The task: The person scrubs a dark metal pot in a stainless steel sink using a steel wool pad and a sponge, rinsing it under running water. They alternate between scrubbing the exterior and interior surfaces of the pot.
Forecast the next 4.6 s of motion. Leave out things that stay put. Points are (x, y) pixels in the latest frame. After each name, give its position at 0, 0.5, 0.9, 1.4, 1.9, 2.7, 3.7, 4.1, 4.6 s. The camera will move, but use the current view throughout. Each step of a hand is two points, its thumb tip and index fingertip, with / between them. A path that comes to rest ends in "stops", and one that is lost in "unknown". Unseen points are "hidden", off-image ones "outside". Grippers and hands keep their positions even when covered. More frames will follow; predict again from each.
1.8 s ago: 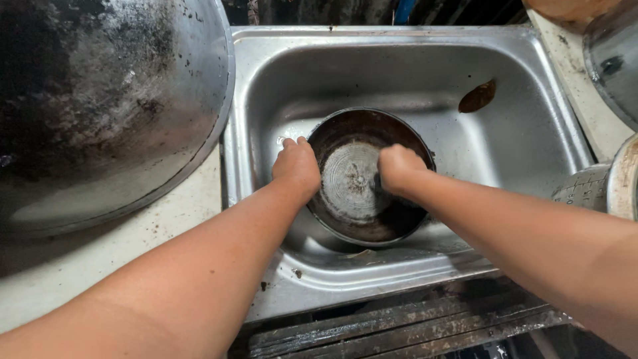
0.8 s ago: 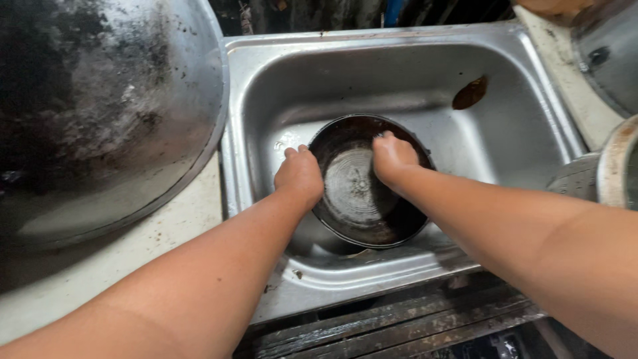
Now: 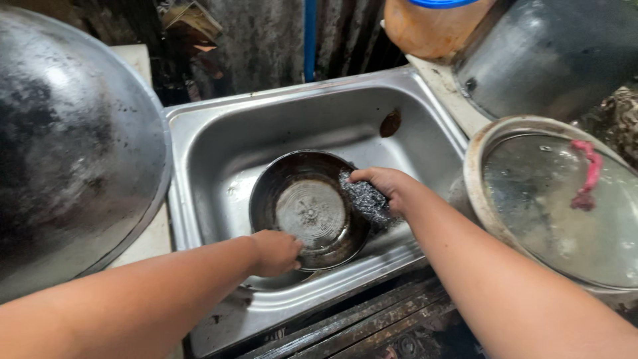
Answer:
dark metal pot: (309, 210) (328, 201) (327, 196) (314, 191) (329, 200) (335, 195) (335, 199) (336, 197) (306, 191)
steel wool pad: (366, 197) (384, 173) (358, 167) (345, 173) (336, 145) (347, 145) (340, 143) (340, 139) (358, 180)
left hand: (296, 267)/(293, 253) (314, 224)/(319, 215) (321, 128)/(312, 154) (288, 123)/(293, 153) (311, 126)/(313, 157) (312, 125)/(317, 159) (315, 126)/(317, 159) (314, 126)/(317, 159) (272, 133)/(272, 161)
right hand: (350, 178)/(350, 187) (378, 141)/(374, 154) (357, 159)/(365, 140) (343, 139)/(347, 134) (347, 141)/(351, 137) (353, 140)/(357, 139) (354, 142)/(357, 140) (350, 142)/(350, 140) (354, 140)/(353, 136)

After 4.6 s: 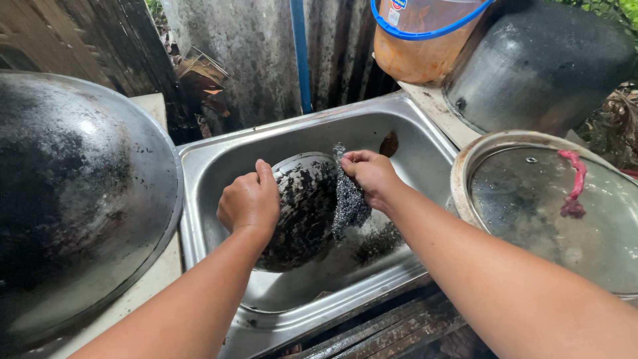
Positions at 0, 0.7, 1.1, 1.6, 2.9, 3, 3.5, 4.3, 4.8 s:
dark metal pot: (297, 211) (301, 211) (300, 214) (302, 216) (307, 221) (307, 218) (311, 223) (309, 216) (308, 223)
steel wool pad: (348, 199) (343, 199) (345, 192) (347, 193) (345, 200) (331, 197) (350, 202) (346, 191) (348, 198)
left hand: (261, 161)/(264, 186) (300, 154)/(282, 161) (302, 157)/(283, 173) (302, 157)/(286, 173) (294, 155)/(290, 178) (296, 155)/(291, 178) (295, 156)/(292, 177) (300, 157)/(296, 180) (300, 158)/(297, 180)
right hand: (340, 162)/(341, 159) (329, 166)/(334, 161) (326, 158)/(332, 153) (323, 159)/(328, 158) (320, 163)/(324, 162) (319, 164)/(324, 160) (324, 163)/(327, 161) (322, 163)/(324, 161) (319, 167)/(322, 163)

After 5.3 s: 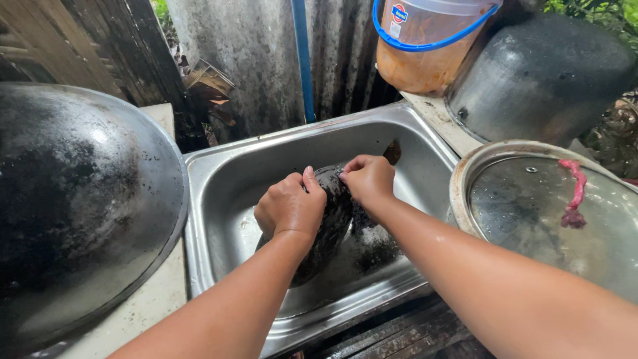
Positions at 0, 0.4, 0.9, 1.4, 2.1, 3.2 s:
steel wool pad: (359, 213) (361, 215) (363, 216) (358, 203) (357, 215) (343, 199)
left hand: (308, 168)/(304, 189) (312, 172)/(308, 193) (324, 186)/(295, 189) (304, 160)/(300, 188) (313, 167)/(311, 195) (318, 171)/(317, 202)
right hand: (338, 175)/(340, 173) (334, 179)/(337, 177) (350, 182)/(353, 181) (349, 177)/(350, 175) (332, 174)/(333, 174) (338, 177)/(340, 176)

